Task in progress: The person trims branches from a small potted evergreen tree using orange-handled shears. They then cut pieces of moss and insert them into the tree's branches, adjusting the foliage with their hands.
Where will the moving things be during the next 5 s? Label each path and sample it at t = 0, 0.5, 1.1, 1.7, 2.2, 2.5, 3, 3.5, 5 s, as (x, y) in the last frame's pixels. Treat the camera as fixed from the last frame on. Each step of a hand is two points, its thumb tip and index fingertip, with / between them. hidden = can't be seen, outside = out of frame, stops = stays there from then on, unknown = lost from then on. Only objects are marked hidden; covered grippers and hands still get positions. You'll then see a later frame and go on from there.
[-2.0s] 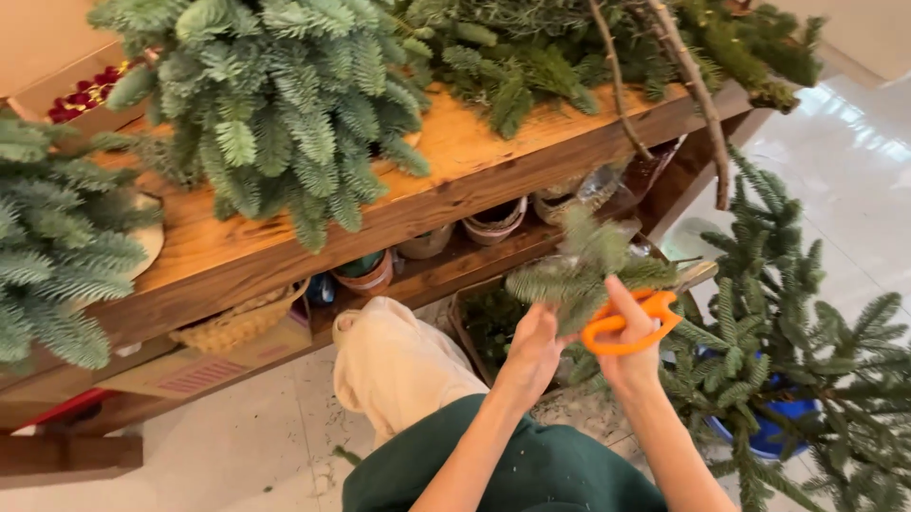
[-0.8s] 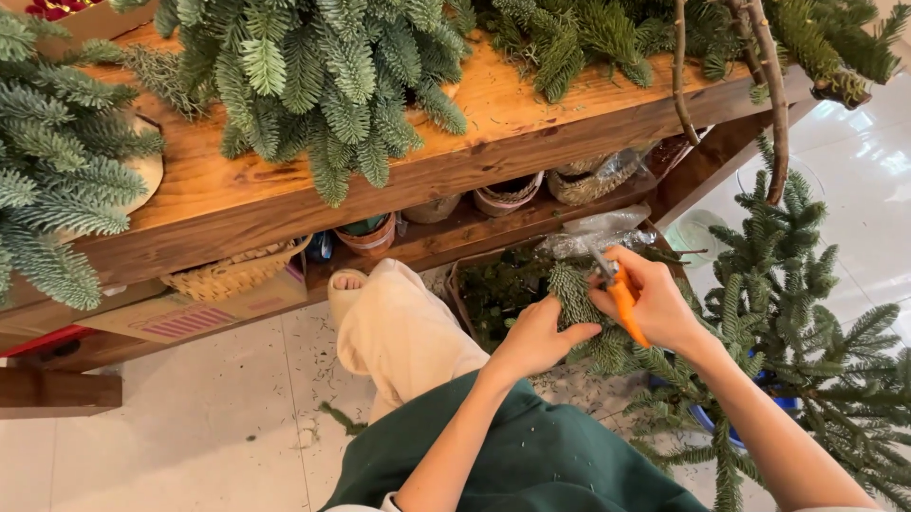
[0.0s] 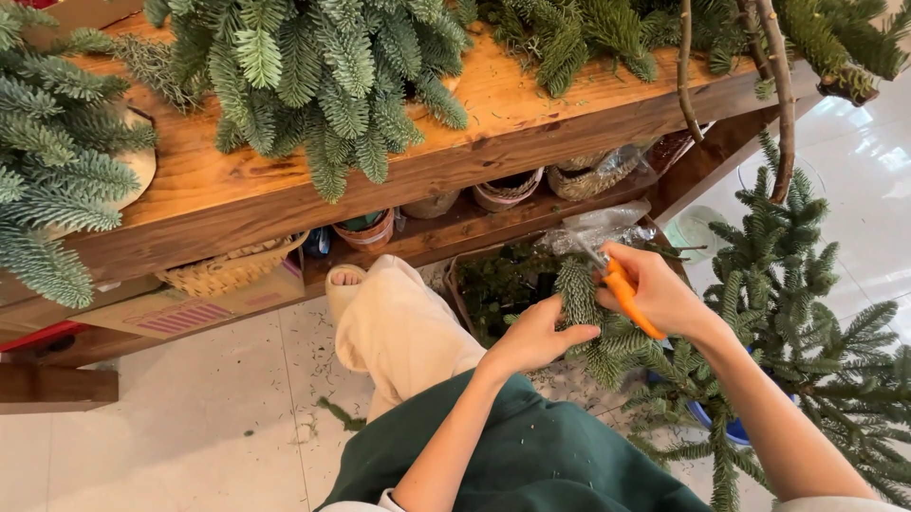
orange-handled shears: (621, 286) (663, 258) (639, 359) (624, 356) (629, 347) (632, 357) (629, 357) (630, 359) (623, 362)
small fir sprig: (591, 313) (585, 302) (524, 265) (534, 270) (516, 266) (521, 269) (525, 275) (533, 280) (522, 279)
left hand: (596, 330)/(562, 298) (581, 306)/(545, 318) (487, 274)/(487, 265) (499, 278)/(501, 272) (481, 280)/(482, 273) (491, 283)/(491, 270) (492, 287)/(495, 270) (504, 294)/(510, 280) (509, 273)/(486, 279)
right hand: (589, 294)/(597, 283) (628, 262)/(642, 247) (612, 367)/(607, 357) (594, 364)/(605, 359) (604, 335)/(606, 358) (617, 343)/(602, 374) (605, 338)/(607, 374) (601, 348)/(609, 371) (597, 359)/(588, 369)

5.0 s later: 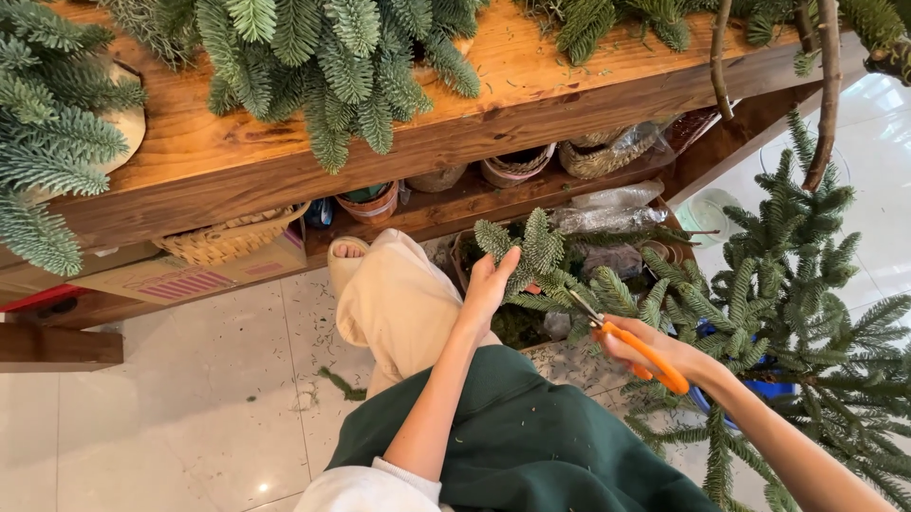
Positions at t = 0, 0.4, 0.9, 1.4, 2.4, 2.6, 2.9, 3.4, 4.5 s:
orange-handled shears: (629, 343) (628, 342) (623, 344) (624, 340) (628, 346) (635, 338) (625, 336) (634, 106) outside
small fir sprig: (530, 255) (531, 257) (514, 249) (516, 255) (511, 251) (515, 252) (518, 249) (490, 213) (567, 85)
left hand: (517, 247)/(492, 253) (518, 250)/(494, 259) (505, 253)/(493, 262) (486, 249)/(489, 265) (502, 247)/(501, 262) (494, 249)/(496, 263) (502, 252)/(499, 260) (472, 218)/(464, 229) (469, 87)/(458, 40)
right hand: (602, 338)/(592, 348) (599, 324)/(608, 355) (596, 345)/(600, 351) (591, 345)/(599, 342) (596, 351)/(605, 350) (604, 344)/(619, 339) (594, 339)/(610, 338) (611, 118)/(645, 79) (550, 1)/outside

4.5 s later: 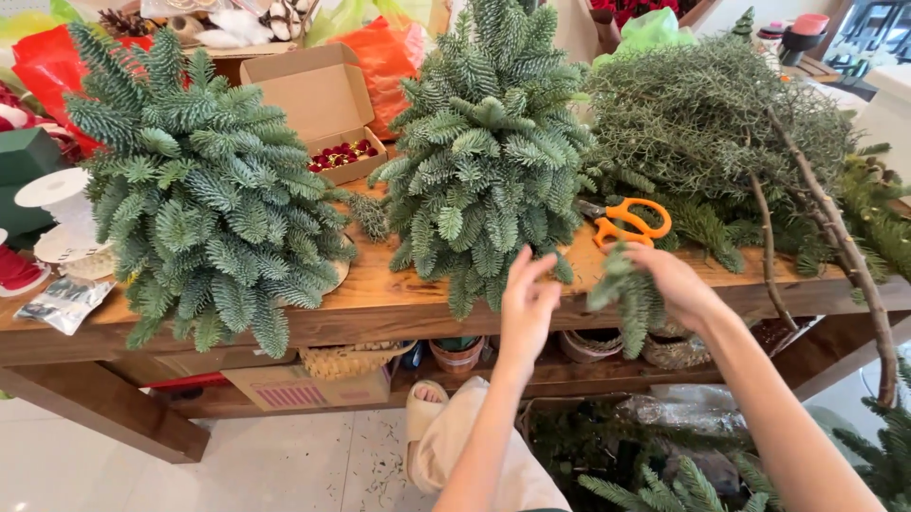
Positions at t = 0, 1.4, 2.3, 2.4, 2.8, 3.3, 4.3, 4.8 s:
small fir sprig: (629, 292) (561, 249) (564, 255) (561, 256) (554, 258) (553, 261) (555, 257) (553, 251)
left hand: (559, 284)/(554, 256) (454, 281)/(468, 271) (487, 246)/(495, 231) (482, 248)/(487, 232) (488, 253)/(493, 246) (385, 86)/(400, 93) (485, 49)/(468, 72) (491, 47)/(474, 73)
right hand: (616, 242)/(612, 237) (543, 214)/(546, 200) (543, 221)/(547, 228) (542, 221)/(546, 228) (537, 224)/(540, 230) (540, 225)/(542, 230) (546, 217)/(545, 224) (566, 210)/(565, 219)

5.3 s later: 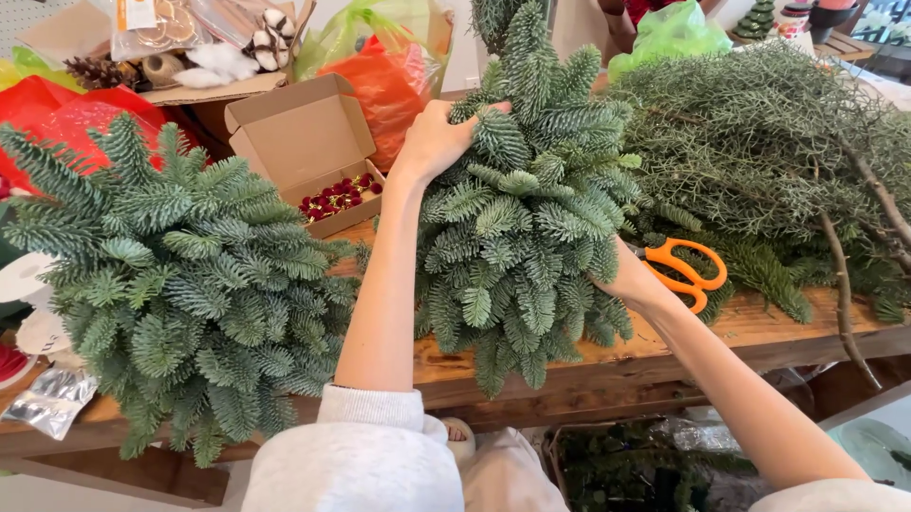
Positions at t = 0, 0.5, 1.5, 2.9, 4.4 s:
orange-handled shears: (678, 269) (678, 269) (678, 269) (687, 296) (649, 324)
small fir sprig: (604, 311) (592, 312) (615, 348) hidden hidden
small wispy gray-green sprig: (381, 279) (381, 279) (381, 279) (381, 279) (466, 311)
left hand: (506, 113)/(483, 142) (505, 115)/(467, 116) (568, 350)/(567, 344) (531, 407)/(543, 406) (437, 397)/(459, 331)
right hand: (595, 251)/(593, 262) (583, 237)/(580, 250) (643, 306)/(637, 296) (709, 310)/(713, 274) (658, 330)/(646, 317)

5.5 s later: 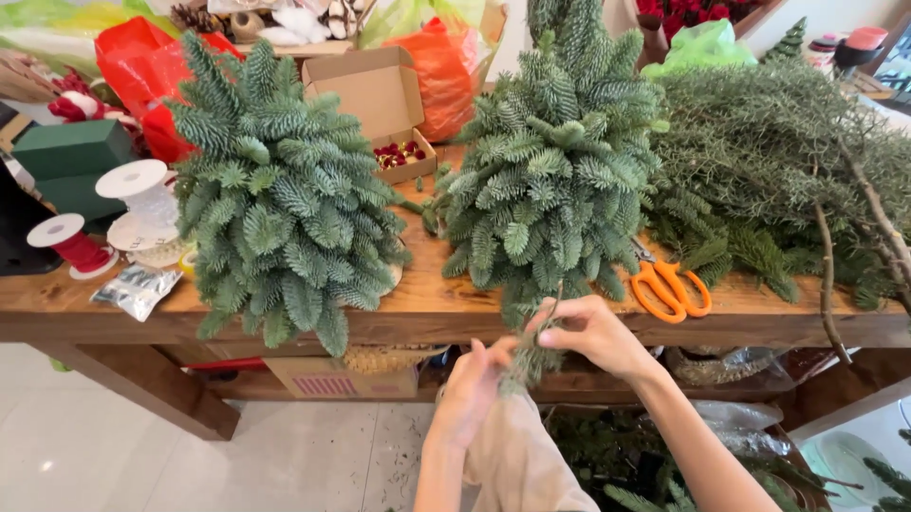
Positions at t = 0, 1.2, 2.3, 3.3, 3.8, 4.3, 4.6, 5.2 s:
small wispy gray-green sprig: (531, 350) (541, 330) (652, 349) (611, 311) (603, 289) (615, 290) stops
left hand: (479, 342)/(511, 374) (512, 312)/(552, 318) (630, 276)/(618, 250) (624, 212)/(626, 212) (634, 272)/(637, 258) (568, 285)/(582, 280) (551, 275)/(567, 272) (505, 270)/(520, 268)
right hand: (535, 338)/(526, 337) (561, 296)/(549, 291) (644, 295)/(631, 291) (598, 251)/(589, 258) (608, 248)/(603, 252) stops

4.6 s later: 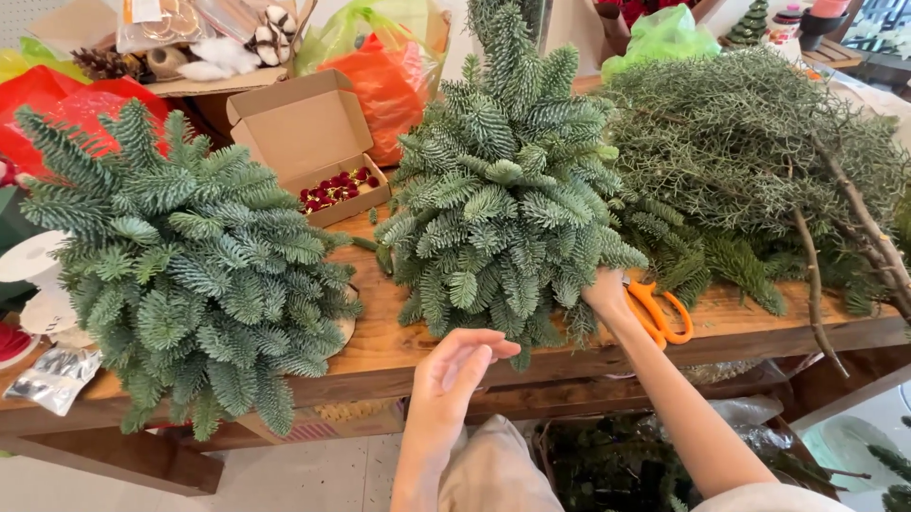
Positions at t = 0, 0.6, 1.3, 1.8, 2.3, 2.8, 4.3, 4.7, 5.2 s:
orange-handled shears: (656, 310) (656, 310) (656, 310) (656, 310) (656, 310) (656, 310) (904, 261) outside outside
large wispy gray-green branch with thick stem: (794, 131) (794, 131) (794, 131) (794, 131) (794, 131) (794, 131) (783, 137) (861, 82) outside
left hand: (487, 350)/(506, 343) (438, 343)/(457, 336) (429, 351)/(446, 344) (440, 366)/(457, 358) (575, 327)/(563, 324) (555, 320)/(551, 318) (708, 189)/(707, 166) (708, 232)/(700, 224) (726, 230)/(721, 204)
right hand: (568, 279)/(567, 280) (571, 280)/(567, 282) (563, 273)/(555, 276) (578, 275)/(566, 276) (588, 307)/(596, 319) (600, 308)/(595, 303) (846, 268)/(892, 254) outside outside

